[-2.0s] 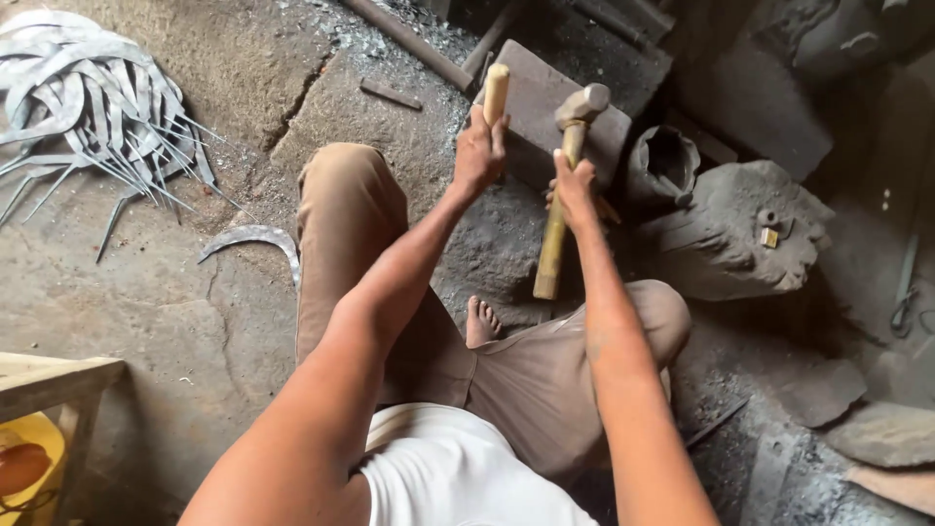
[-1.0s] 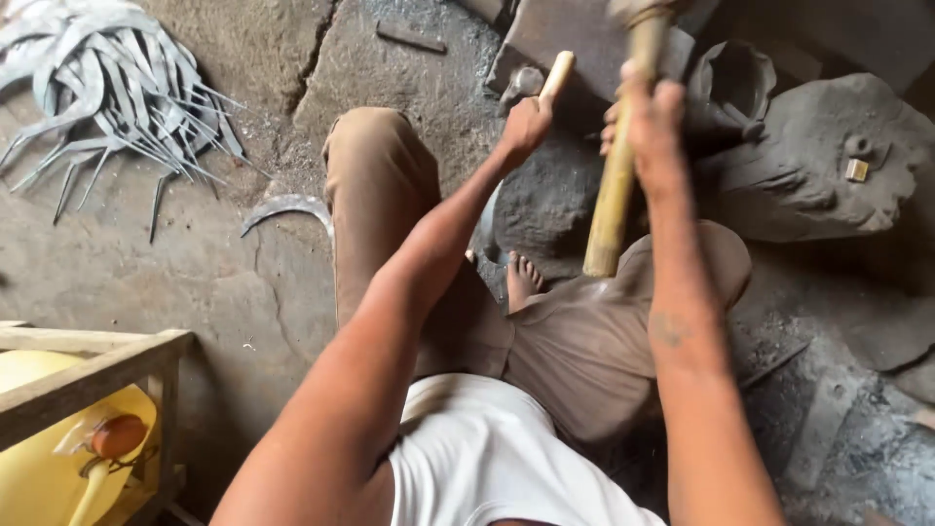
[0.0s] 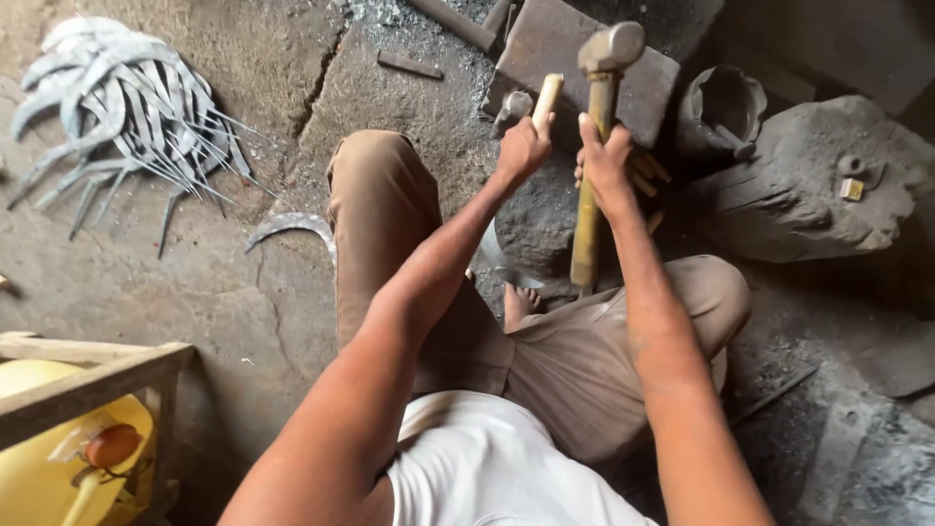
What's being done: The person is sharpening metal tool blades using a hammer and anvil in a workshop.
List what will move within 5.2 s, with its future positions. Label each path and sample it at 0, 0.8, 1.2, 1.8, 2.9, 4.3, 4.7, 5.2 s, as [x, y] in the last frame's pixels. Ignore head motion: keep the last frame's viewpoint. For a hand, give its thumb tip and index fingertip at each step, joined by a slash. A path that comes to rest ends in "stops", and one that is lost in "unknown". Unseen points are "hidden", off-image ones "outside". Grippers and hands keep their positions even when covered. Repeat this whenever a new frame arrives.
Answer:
hammer with wooden handle: [599, 129] [726, 130] [618, 147] [660, 95] [606, 146] [620, 128] [663, 108] [622, 105]
sickle with wooden handle: [523, 158] [532, 121] [543, 123] [532, 175] [515, 148] [558, 104] [570, 122] [583, 127]
left hand: [548, 111]/[535, 130] [560, 113]/[542, 79] [565, 114]/[549, 87] [560, 115]/[557, 135] [547, 101]/[535, 118] [525, 150]/[521, 144] [548, 160]/[549, 181] [556, 159]/[561, 176]
right hand: [580, 116]/[585, 136] [703, 124]/[686, 150] [598, 137]/[603, 159] [650, 79]/[640, 109] [595, 124]/[595, 155] [615, 114]/[607, 121] [640, 117]/[655, 113] [595, 132]/[619, 120]

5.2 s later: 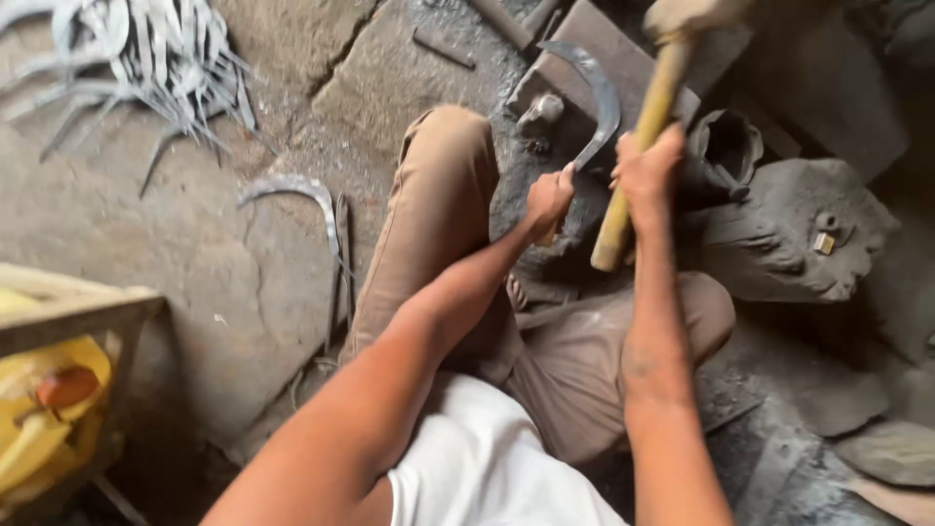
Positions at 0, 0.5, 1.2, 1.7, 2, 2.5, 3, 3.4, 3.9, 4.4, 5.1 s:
hammer with wooden handle: [653, 114] [634, 123] [650, 145] [726, 144] [658, 122] [671, 120] [680, 118] [715, 118] [660, 138] [629, 179] [629, 179]
sickle with wooden handle: [602, 131] [602, 146] [574, 107] [575, 122] [573, 116] [565, 118] [562, 112] [567, 106] [551, 106] [580, 54] [600, 168]
left hand: [572, 159]/[571, 177] [573, 172]/[570, 190] [564, 141]/[552, 158] [581, 162]/[575, 177] [575, 151]/[573, 179] [572, 162]/[569, 186] [570, 157]/[568, 181] [574, 153]/[572, 177] [567, 145]/[568, 163] [553, 140]/[547, 136] [607, 155]/[609, 117]
right hand: [623, 136]/[646, 129] [613, 127]/[630, 127] [620, 168]/[632, 167] [685, 153]/[700, 153] [645, 136]/[658, 138] [638, 144]/[663, 145] [650, 135]/[668, 133] [680, 136]/[696, 137] [628, 155]/[633, 159] [546, 185]/[552, 160] [592, 207]/[620, 205]

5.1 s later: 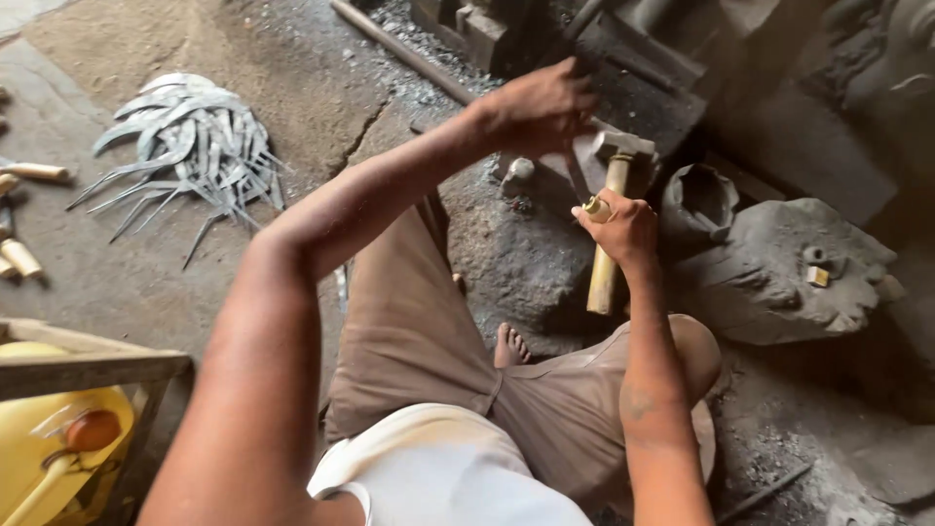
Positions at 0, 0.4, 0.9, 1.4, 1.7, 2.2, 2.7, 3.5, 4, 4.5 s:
hammer with wooden handle: [612, 205] [612, 205] [600, 193] [616, 164] [596, 198] [634, 161] [607, 177] [614, 186] [596, 187] [598, 183]
sickle with wooden handle: [576, 172] [576, 151] [571, 170] [570, 177] [572, 174] [571, 181] [564, 179] [563, 181] [407, 68] hidden
left hand: [576, 156]/[575, 128] [566, 163]/[554, 186] [566, 179]/[561, 207] [564, 183]/[562, 208] [565, 182]/[558, 212] [563, 191]/[555, 211] [556, 191]/[547, 214] [555, 203]/[552, 209] [371, 60]/[375, 66] [193, 225]/[204, 236]
right hand: [575, 210]/[599, 208] [642, 199]/[663, 196] [590, 179]/[589, 192] [585, 192]/[608, 189] [576, 209]/[592, 207] [601, 175]/[614, 178] [590, 185]/[601, 188] [592, 194]/[596, 195] [576, 185]/[600, 186] [578, 180]/[602, 181]

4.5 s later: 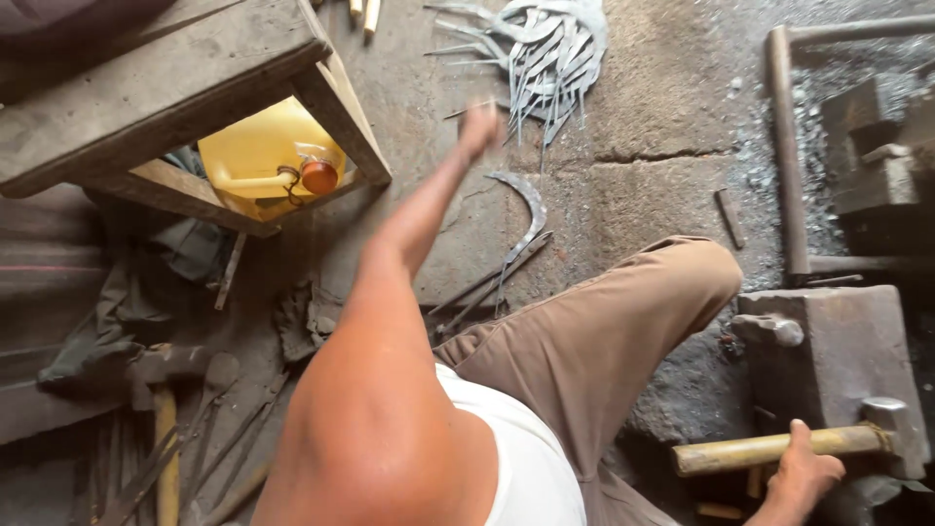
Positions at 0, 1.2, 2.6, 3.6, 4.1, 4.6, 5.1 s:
hammer with wooden handle: [811, 443] [834, 458] [856, 449] [818, 465] [824, 463] [787, 445] outside
curved sickle blade with tang: [535, 205] [555, 197] [804, 380] [893, 391] [800, 366] [757, 328] [765, 335]
left hand: [505, 92]/[499, 105] [542, 214]/[538, 223] [740, 377]/[714, 381] [802, 393]/[782, 409] [856, 370]/[879, 347] [751, 335]/[744, 346] [757, 343]/[748, 355]
right hand: [798, 419]/[813, 443] [858, 448]/[827, 437] [814, 437]/[820, 452] [834, 444]/[845, 471] [803, 426]/[777, 429] [792, 429]/[780, 433] outside

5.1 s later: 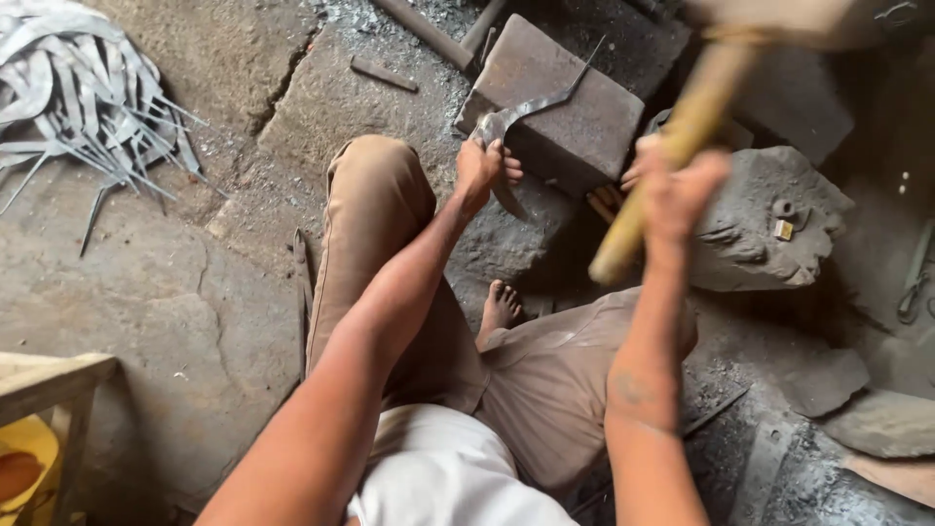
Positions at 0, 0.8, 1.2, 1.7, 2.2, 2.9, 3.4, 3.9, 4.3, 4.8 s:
hammer with wooden handle: [698, 110] [606, 170] [667, 153] [626, 164] [635, 166] [637, 166] [649, 189] [657, 187] stops
curved sickle blade with tang: [500, 121] [519, 113] [515, 145] [505, 144] [504, 159] [528, 183] [451, 147] [433, 144] [344, 154] [438, 128]
left hand: [499, 138]/[506, 150] [496, 138]/[501, 132] [500, 155]/[494, 154] [493, 152]/[486, 156] [487, 178]/[480, 179] [505, 205]/[524, 173] [456, 150]/[446, 165] [436, 124]/[447, 126] [360, 123]/[355, 138] [442, 118]/[456, 136]
right hand: [657, 139]/[680, 139] [573, 180]/[586, 186] [666, 128]/[633, 152] [611, 146]/[602, 173] [605, 138]/[598, 164] [604, 142]/[599, 171] [598, 140]/[598, 152] [658, 358]/[658, 360] [625, 419]/[630, 418] [638, 393]/[642, 389]

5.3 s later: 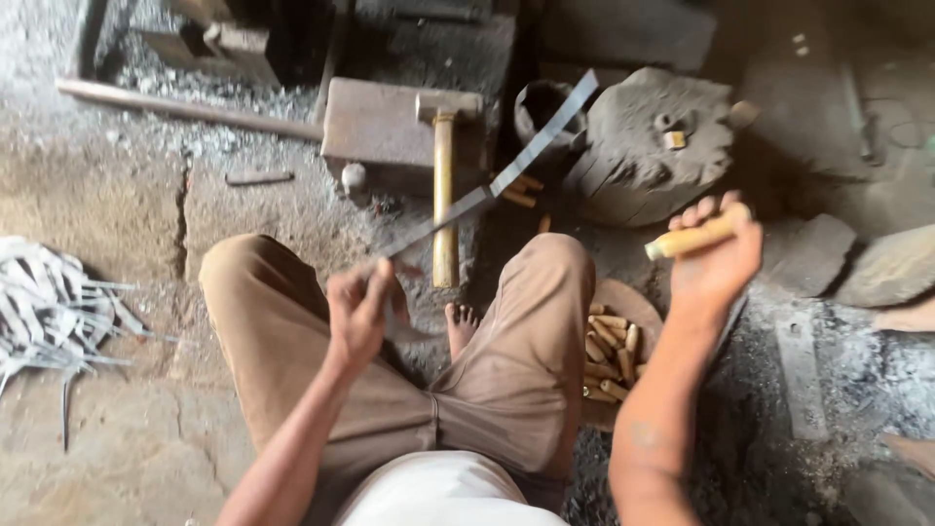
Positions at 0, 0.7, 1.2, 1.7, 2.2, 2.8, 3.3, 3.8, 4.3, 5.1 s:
hammer with wooden handle: [444, 172] [444, 172] [444, 172] [444, 172] [444, 172] [444, 172] [444, 172] [444, 172] [467, 202] [372, 218]
curved sickle blade with tang: [416, 238] [448, 294] [441, 304] [453, 327] [428, 299] [428, 319] [382, 205] [410, 172] [393, 186] [404, 191]
short wooden handle with ferrule: [698, 234] [708, 145] [671, 144] [585, 134] [660, 161] [568, 123] [468, 140] [383, 144] [387, 159] [407, 167]
left hand: [385, 262]/[413, 273] [419, 310]/[435, 321] [423, 324]/[423, 327] [434, 347]/[443, 343] [415, 307]/[429, 338] [418, 333]/[416, 323] [376, 210]/[380, 205] [416, 133]/[402, 129] [423, 150]/[409, 166] [433, 164]/[424, 171]
right hand: [738, 207]/[728, 202] [795, 90]/[768, 112] [748, 68]/[721, 96] [637, 31]/[621, 69] [798, 75]/[725, 114] [608, 24]/[609, 68] [496, 72]/[495, 108] [414, 188]/[421, 158] [486, 151]/[474, 163] [414, 208]/[426, 187]

